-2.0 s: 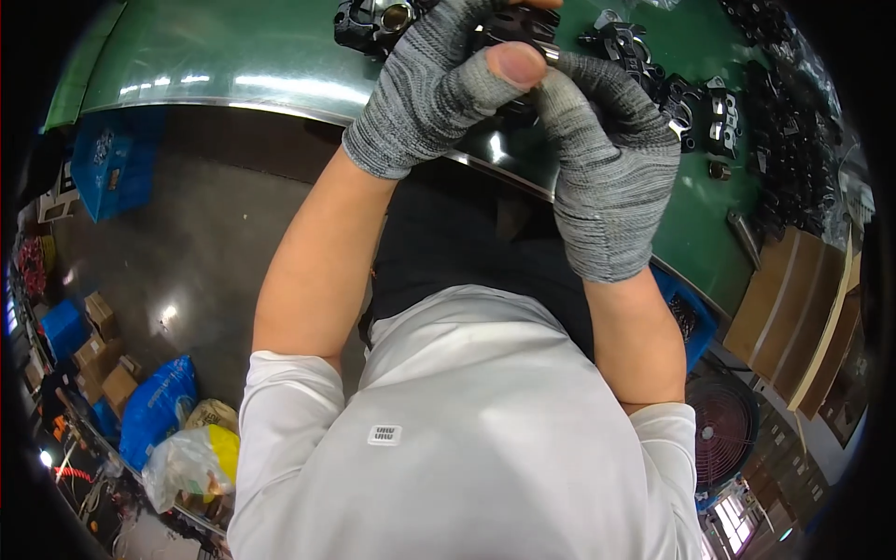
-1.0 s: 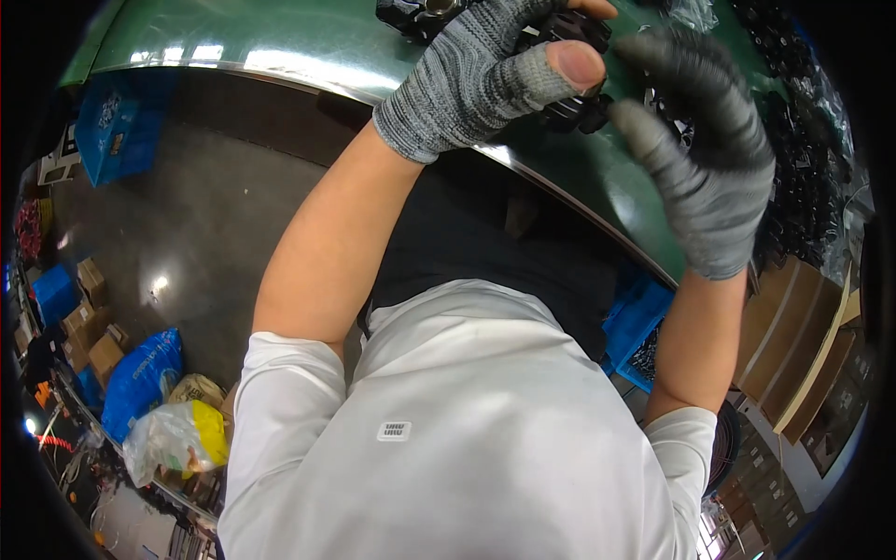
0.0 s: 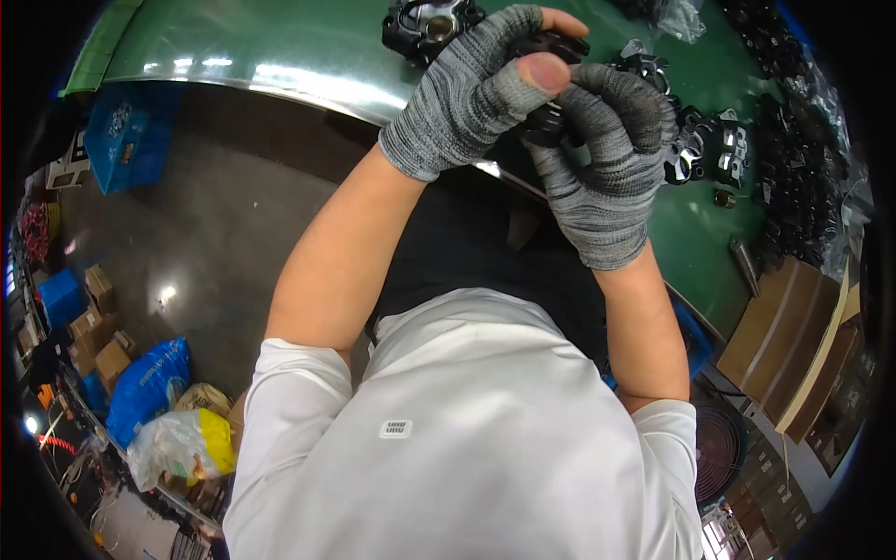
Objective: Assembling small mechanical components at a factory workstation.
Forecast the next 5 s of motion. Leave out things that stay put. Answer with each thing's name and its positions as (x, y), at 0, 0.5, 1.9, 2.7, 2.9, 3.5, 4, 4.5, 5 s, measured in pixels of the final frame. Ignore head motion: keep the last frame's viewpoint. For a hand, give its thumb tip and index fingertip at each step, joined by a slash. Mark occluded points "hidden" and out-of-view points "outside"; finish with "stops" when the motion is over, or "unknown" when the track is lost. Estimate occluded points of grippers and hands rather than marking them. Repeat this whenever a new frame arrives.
black brake caliper: (549, 87) (561, 83) (544, 72) (496, 24) stops
black brake caliper: (641, 67) (641, 67) (641, 67) (652, 98) (649, 99) (609, 133) (617, 137) (612, 128) (608, 116)
black brake caliper: (686, 144) (686, 144) (686, 144) (669, 129) (678, 150) stops
small metal piston: (724, 199) (724, 199) (724, 199) (724, 199) (724, 199) (717, 217) (725, 216) (639, 130) (621, 119)
left hand: (592, 137)/(592, 35) (586, 59)/(588, 36) (566, 86)/(558, 23) (629, 132)/(669, 53) (626, 133)/(665, 53) (586, 197)/(612, 71) (612, 196)/(612, 61) (630, 193)/(639, 57) (627, 131)/(617, 55)
right hand: (537, 132)/(558, 90) (538, 120)/(559, 81) (661, 190)/(689, 163) (656, 140)/(684, 107) (722, 191)/(748, 173) (712, 214)/(715, 209) (718, 228)/(720, 217) (644, 140)/(636, 115) (630, 116)/(622, 88)

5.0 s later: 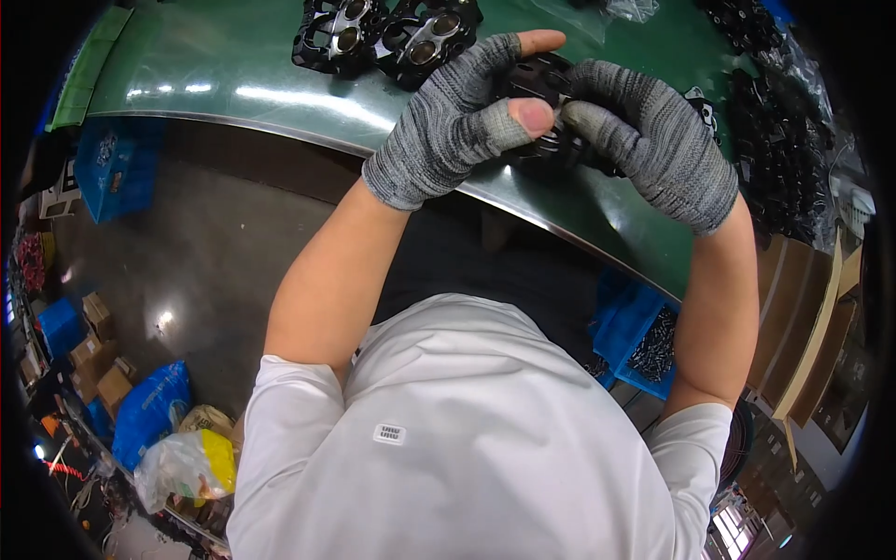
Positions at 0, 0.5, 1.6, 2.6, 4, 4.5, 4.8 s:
black brake caliper: (543, 112) (529, 106) (536, 108) (450, 80) (542, 118) (512, 122) (566, 116)
left hand: (558, 124)/(553, 48) (542, 86)/(549, 41) (511, 116)/(494, 38) (430, 34)/(458, 49) (516, 134)/(490, 43) (493, 133)/(476, 52) (557, 114)/(525, 37)
right hand: (571, 108)/(564, 80) (575, 147)/(563, 89) (832, 380)/(853, 383) (788, 298)/(810, 278) (820, 265)/(802, 241) (808, 289)/(811, 280) (842, 386)/(857, 366)

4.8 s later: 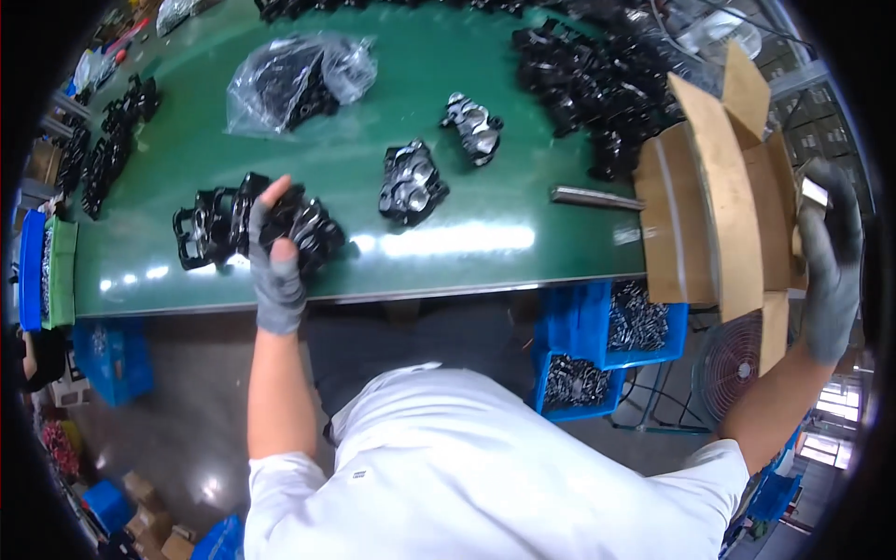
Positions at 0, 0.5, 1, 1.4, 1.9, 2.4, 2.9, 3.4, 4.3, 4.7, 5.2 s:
black brake caliper: (308, 231) (322, 243) (299, 247) (305, 242) (305, 241) (302, 242) (309, 245) (311, 238) (302, 251) (262, 220) (262, 220)
small metal piston: (815, 193) (653, 190) (507, 207) (393, 214) (314, 243) (296, 254) (297, 253) hidden hidden hidden hidden
left hand: (282, 245)/(286, 182) (341, 276)/(312, 195) (292, 270)/(287, 191) (280, 259)/(294, 188) (299, 304)/(296, 194) (302, 281)/(290, 194) (290, 262)/(285, 195) (261, 248)/(300, 185) (326, 269)/(294, 209) (295, 256)/(246, 213) (419, 229)/(397, 122)
right hand: (793, 207)/(797, 168) (505, 219)/(496, 190) (512, 210)/(507, 187) (401, 231)/(395, 208) (320, 248)/(308, 220) (324, 264)/(288, 236) (319, 265)/(289, 244) (321, 266)/(295, 248) (388, 269)/(368, 244) (508, 204)/(516, 178) (513, 180)/(520, 166)

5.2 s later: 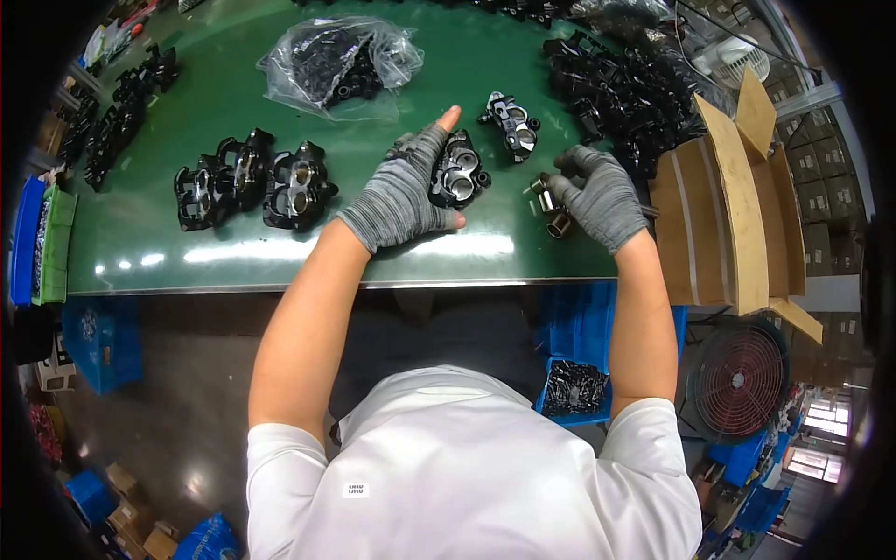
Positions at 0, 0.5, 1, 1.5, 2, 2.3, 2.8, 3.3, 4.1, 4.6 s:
black brake caliper: (458, 171) (448, 196) (462, 187) (437, 200) (413, 210) (420, 211) (420, 212) (419, 207) (416, 220) (409, 220)
small metal piston: hidden (533, 176) (488, 179) (466, 185) (440, 192) (448, 201) (444, 202) hidden hidden hidden
left hand: (461, 216)/(453, 108) (453, 241)/(452, 136) (467, 232)/(460, 131) (474, 245)/(458, 149) (432, 206)/(434, 156) (443, 231)/(439, 157) (448, 233)/(442, 161) (444, 223)/(442, 159) (455, 248)/(445, 169) (436, 266)/(441, 171)
right hand: (555, 180)/(561, 167) (535, 189)/(536, 168) (493, 190)/(490, 171) (465, 208)/(460, 188) (450, 200)/(443, 174) (452, 210)/(445, 184) (452, 207)/(447, 183) (465, 209)/(451, 176) (449, 235)/(436, 202) (444, 230)/(432, 200)

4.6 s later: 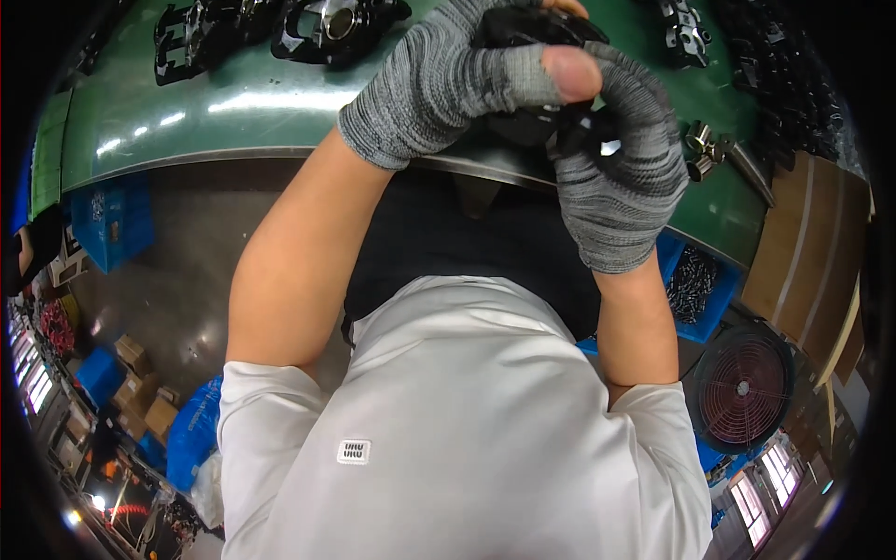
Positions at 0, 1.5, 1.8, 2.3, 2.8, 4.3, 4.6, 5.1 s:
black brake caliper: (546, 77) (559, 50) (570, 60) (559, 58) (562, 56) (549, 56) (550, 71) (559, 80)
steel rod: (749, 171) (749, 171) (749, 171) hidden hidden hidden (724, 158) (801, 189)
small metal piston: hidden (579, 46) (592, 48) hidden hidden (570, 48) (571, 70) (576, 62)
small metal piston: (699, 167) (699, 167) (690, 164) hidden hidden (583, 74) (613, 124) (594, 128)
left hand: (579, 175)/(607, 25) (582, 66)/outside (563, 96)/outside (558, 184)/(615, 17) (595, 144)/outside (535, 24)/outside (572, 159)/(568, 8) (579, 172)/(579, 12)
right hand: (568, 110)/(572, 62) (699, 176)/(707, 163) (676, 172)/(682, 154) (581, 95)/(576, 52) (593, 120)/(591, 44) (726, 166)/(757, 144) (746, 185)/(751, 158) (796, 173)/(802, 153)

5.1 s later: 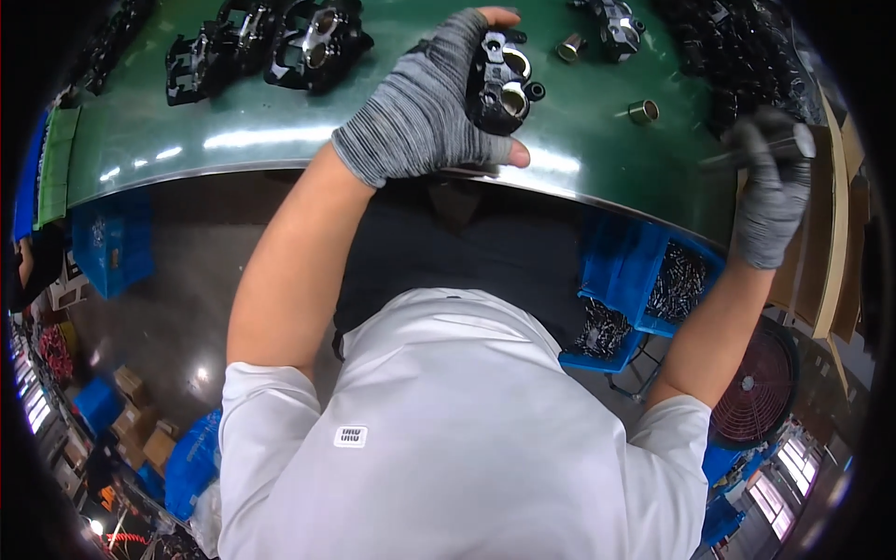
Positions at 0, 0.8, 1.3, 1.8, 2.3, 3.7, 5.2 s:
black brake caliper: (501, 81) (522, 74) (520, 55) (521, 74) (504, 73) (525, 84) (405, 35)
steel rod: (763, 148) (546, 48) outside outside outside (669, 47) (729, 171)
left hand: (530, 161)/(513, 20) (531, 136)/(518, 17) (523, 121)/(510, 9) (528, 131)/(515, 21) (520, 141)/(506, 24) (544, 170)/(549, 50) (495, 139)/(519, 83)
right hand: (750, 129)/(754, 109) outside outside outside outside outside/(605, 15) (650, 84)/(673, 55)

